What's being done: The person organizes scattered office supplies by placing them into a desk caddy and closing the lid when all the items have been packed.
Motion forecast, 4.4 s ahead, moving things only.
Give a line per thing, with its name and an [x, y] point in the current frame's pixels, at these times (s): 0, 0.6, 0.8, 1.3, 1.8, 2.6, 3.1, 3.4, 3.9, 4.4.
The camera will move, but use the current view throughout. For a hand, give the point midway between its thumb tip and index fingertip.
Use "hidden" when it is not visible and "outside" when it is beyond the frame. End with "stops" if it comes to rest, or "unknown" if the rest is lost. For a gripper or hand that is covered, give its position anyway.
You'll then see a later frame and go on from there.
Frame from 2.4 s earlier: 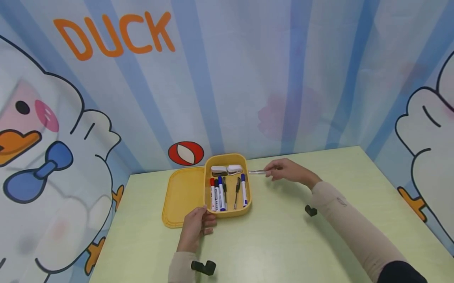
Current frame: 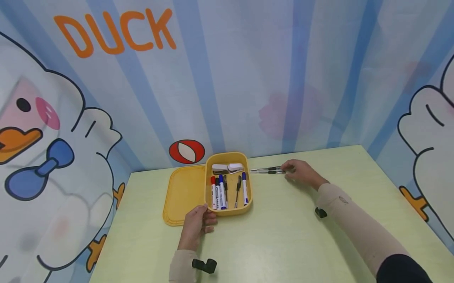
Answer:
right hand: [278, 170] [277, 171] [277, 172] [278, 174] [279, 173] [280, 167] [279, 164] [279, 163] [278, 159] [275, 156]

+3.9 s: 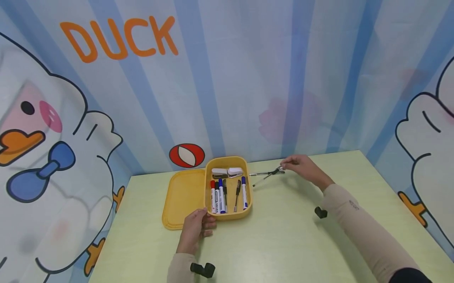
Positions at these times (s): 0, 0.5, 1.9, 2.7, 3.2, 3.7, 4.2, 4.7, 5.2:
clear pen with black grip: [268, 176] [267, 173] [250, 175] [239, 181] [238, 189] [235, 194] stops
right hand: [277, 163] [275, 160] [258, 157] [243, 162] [239, 168] [235, 172] [229, 171] stops

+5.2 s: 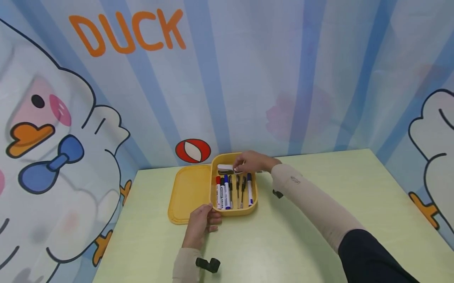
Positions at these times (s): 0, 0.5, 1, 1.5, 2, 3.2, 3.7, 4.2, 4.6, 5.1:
right hand: [234, 166] [240, 164] [251, 163] [258, 165] [265, 168] [278, 166] [279, 166] [280, 168] stops

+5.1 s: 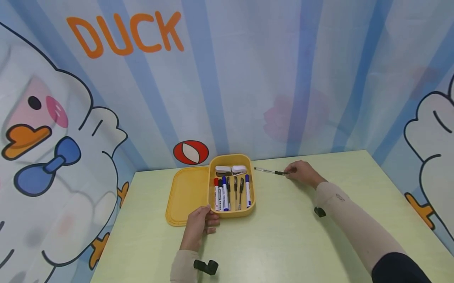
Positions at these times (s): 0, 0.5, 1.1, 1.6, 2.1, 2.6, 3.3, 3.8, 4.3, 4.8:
clear pen with black grip: [272, 171] [272, 175] [274, 174] [275, 175] [277, 176] [278, 177] [276, 176] [272, 177] [266, 177] [254, 176]
right hand: [280, 172] [281, 171] [283, 168] [286, 166] [286, 163] [286, 161] [283, 157] [277, 156] [270, 155] [257, 154]

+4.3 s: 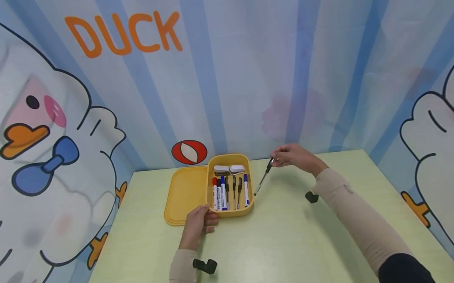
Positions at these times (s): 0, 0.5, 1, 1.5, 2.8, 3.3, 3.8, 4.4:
clear pen with black grip: [264, 176] [252, 175] [242, 180] [237, 184] [235, 192] stops
right hand: [268, 155] [255, 153] [244, 158] [237, 162] [233, 165] [240, 162] [255, 161] [265, 177]

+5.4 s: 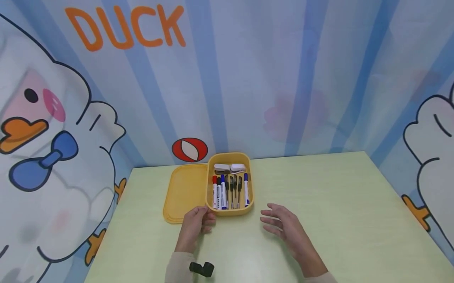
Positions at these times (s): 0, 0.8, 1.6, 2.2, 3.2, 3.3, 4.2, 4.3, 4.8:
left hand: [210, 203] [194, 207] [178, 207] [170, 205] [166, 212] [167, 213] [165, 210] stops
right hand: [266, 199] [252, 203] [230, 211] [216, 213] [206, 212] stops

